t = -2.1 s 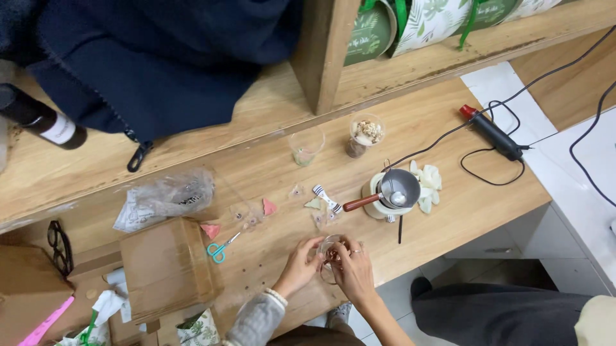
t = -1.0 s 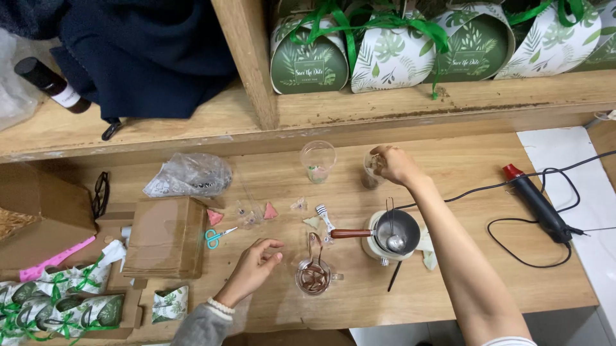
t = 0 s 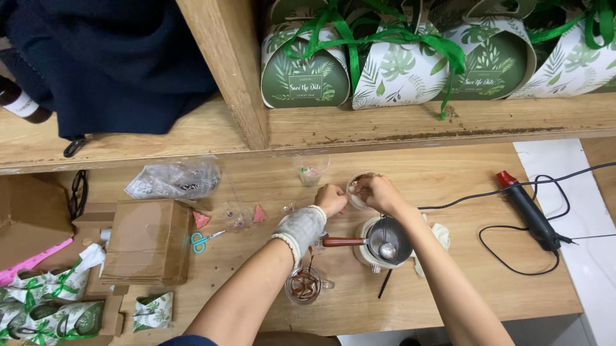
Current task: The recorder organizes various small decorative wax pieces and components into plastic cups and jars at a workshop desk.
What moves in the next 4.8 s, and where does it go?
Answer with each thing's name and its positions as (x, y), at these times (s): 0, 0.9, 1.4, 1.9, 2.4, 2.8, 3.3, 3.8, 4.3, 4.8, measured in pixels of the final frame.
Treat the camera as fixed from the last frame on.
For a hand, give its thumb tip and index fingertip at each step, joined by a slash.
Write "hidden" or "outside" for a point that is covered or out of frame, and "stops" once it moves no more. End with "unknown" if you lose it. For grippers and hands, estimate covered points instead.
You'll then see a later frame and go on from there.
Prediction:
clear plastic cup of dried flowers: (359, 192) (243, 259) (253, 265) (249, 269) (249, 269) (246, 268) (249, 266) (250, 264) (251, 261) (246, 263)
thin black stick tool: (385, 283) (385, 283) (385, 283) (383, 281) (422, 313) (362, 282) (262, 263) (269, 262) (274, 261) (257, 263)
left hand: (349, 194)/(346, 203) (225, 260)/(222, 267) (233, 264)/(229, 266) (211, 276)/(208, 269) (225, 272)/(220, 256) (241, 274)/(236, 241) (246, 295)/(245, 267) (248, 292)/(247, 265) (242, 277)/(239, 258) (243, 244)/(247, 239)
right hand: (362, 195)/(356, 188) (290, 206)/(280, 207) (440, 278)/(434, 281) (385, 269)/(393, 276) (410, 310)/(410, 308) (361, 282)/(359, 281) (263, 267)/(265, 264) (277, 263)/(277, 261) (283, 262)/(282, 261) (258, 268)/(260, 265)

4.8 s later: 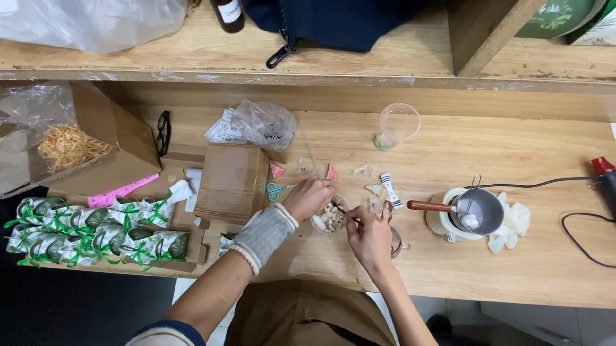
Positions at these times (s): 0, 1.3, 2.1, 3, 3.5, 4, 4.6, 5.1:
clear plastic cup of dried flowers: (329, 215) (336, 210) (331, 198) (335, 192) (340, 190) stops
thin black stick tool: (347, 214) (362, 205) (341, 194) (344, 188) (346, 187) (418, 206) (424, 238) (429, 262)
tangled bunch of brown ribbon: hidden hidden hidden (331, 179) (320, 172) (382, 227) (383, 239) (386, 245)
left hand: (327, 196)/(331, 193) (323, 205)/(328, 186) (319, 185)/(324, 173) (325, 181)/(332, 171) (313, 168)/(307, 162) (361, 211)/(375, 207) (366, 241)/(380, 228) (388, 245)/(392, 243)
right hand: (349, 219)/(351, 217) (367, 208)/(366, 207) (346, 200)/(346, 194) (353, 190)/(352, 188) (352, 189)/(350, 187) (432, 214)/(430, 209) (393, 246)/(393, 239) (440, 274)/(439, 266)

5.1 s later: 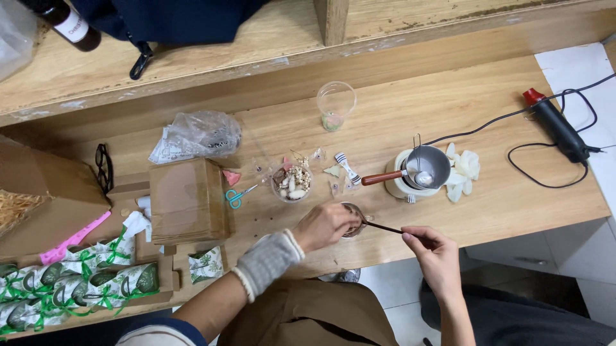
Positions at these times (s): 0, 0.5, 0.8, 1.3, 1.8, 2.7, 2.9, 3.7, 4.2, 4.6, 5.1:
thin black stick tool: (387, 229) (390, 229) (381, 226) (370, 224) (376, 225) (313, 168) (313, 168) (313, 167) (314, 167) (308, 156) (299, 137)
tangled bunch of brown ribbon: (352, 222) (346, 222) (343, 223) (336, 223) stops
looped strip of brown ribbon: hidden hidden hidden hidden hidden hidden (284, 169) (274, 163) (251, 145) (213, 178) (249, 152)
left hand: (353, 221)/(357, 218) (355, 222)/(352, 220) (341, 228)/(343, 228) (264, 175)/(269, 170) (288, 175)/(289, 168) (285, 186)/(286, 179) (271, 175)/(280, 172) (270, 164)/(271, 162) (246, 149)/(254, 148) (204, 170)/(216, 167) (228, 154)/(236, 148)
right hand: (405, 236)/(403, 229) (405, 234)/(404, 226) (392, 230)/(390, 225) (371, 227)/(369, 220) (384, 228)/(382, 221) (302, 175)/(316, 161) (310, 176)/(316, 166) (310, 175)/(314, 165) (310, 175)/(314, 163) (313, 175)/(315, 158) (283, 154)/(284, 152)

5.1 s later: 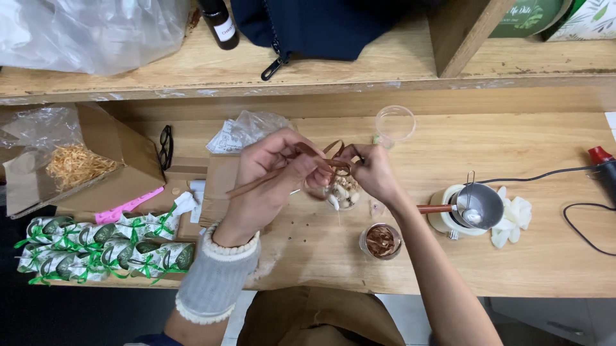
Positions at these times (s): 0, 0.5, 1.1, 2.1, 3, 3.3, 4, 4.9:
thin black stick tool: (357, 153) (433, 212) (374, 170) hidden (423, 257) (440, 276) hidden hidden
looped strip of brown ribbon: (316, 159) (369, 164) (335, 150) (385, 235) (381, 228) (381, 237) (378, 229) (393, 232)
left hand: (312, 158)/(318, 154) (360, 163)/(368, 166) (329, 172)/(329, 164) (375, 258)/(374, 256) (367, 232)/(377, 222) (371, 250)/(381, 239) (348, 239)/(352, 229) (379, 228)/(390, 233)
right hand: (338, 166)/(339, 164) (403, 175)/(403, 156) (346, 160)/(340, 159) (394, 260)/(392, 246) (371, 247)/(374, 247) (387, 258)/(388, 251) (419, 244)/(418, 226) (412, 238)/(410, 229)

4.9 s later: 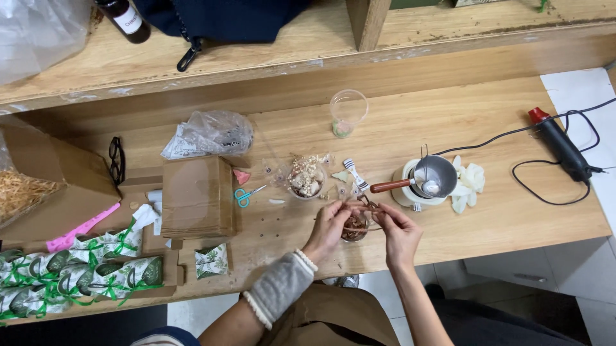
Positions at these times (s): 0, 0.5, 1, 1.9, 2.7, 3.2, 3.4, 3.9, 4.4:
looped strip of brown ribbon: (362, 210) (351, 209) hidden hidden (352, 204) (350, 218) (351, 225) stops
left hand: (348, 208)/(359, 211) (348, 187)/(359, 184) (376, 231)/(390, 197) (318, 183)/(343, 168) (349, 244)/(350, 219) (305, 231)/(312, 214) (301, 193)/(289, 161) (310, 197)/(317, 176) (307, 215)/(319, 181)
right hand: (381, 213)/(378, 205) (391, 211)/(378, 199) (396, 194)/(377, 188) (331, 227)/(332, 193) (362, 234)/(356, 226) (359, 252)/(356, 241) (375, 229)/(359, 216) (351, 204)/(325, 183) (366, 216)/(359, 208)

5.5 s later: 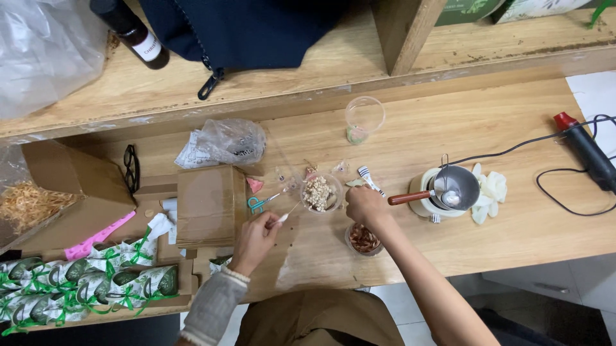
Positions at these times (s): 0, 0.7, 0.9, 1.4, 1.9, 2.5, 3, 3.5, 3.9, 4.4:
left hand: (281, 224)/(277, 221) (328, 196)/(330, 192) (317, 194)/(322, 191) (315, 198)/(322, 195) (320, 216)/(306, 172) (333, 222)/(309, 168) (322, 206)/(321, 200) (328, 227)/(309, 172) (297, 168)/(306, 151) (300, 165)/(303, 160)
right hand: (351, 208)/(352, 207) (338, 208)/(340, 201) (341, 202)/(345, 197) (352, 174)/(354, 175) (388, 215)/(379, 203) (346, 267)/(361, 251) (348, 220)/(344, 204) (334, 197)/(334, 193) (328, 212)/(327, 195) (337, 207)/(327, 191)

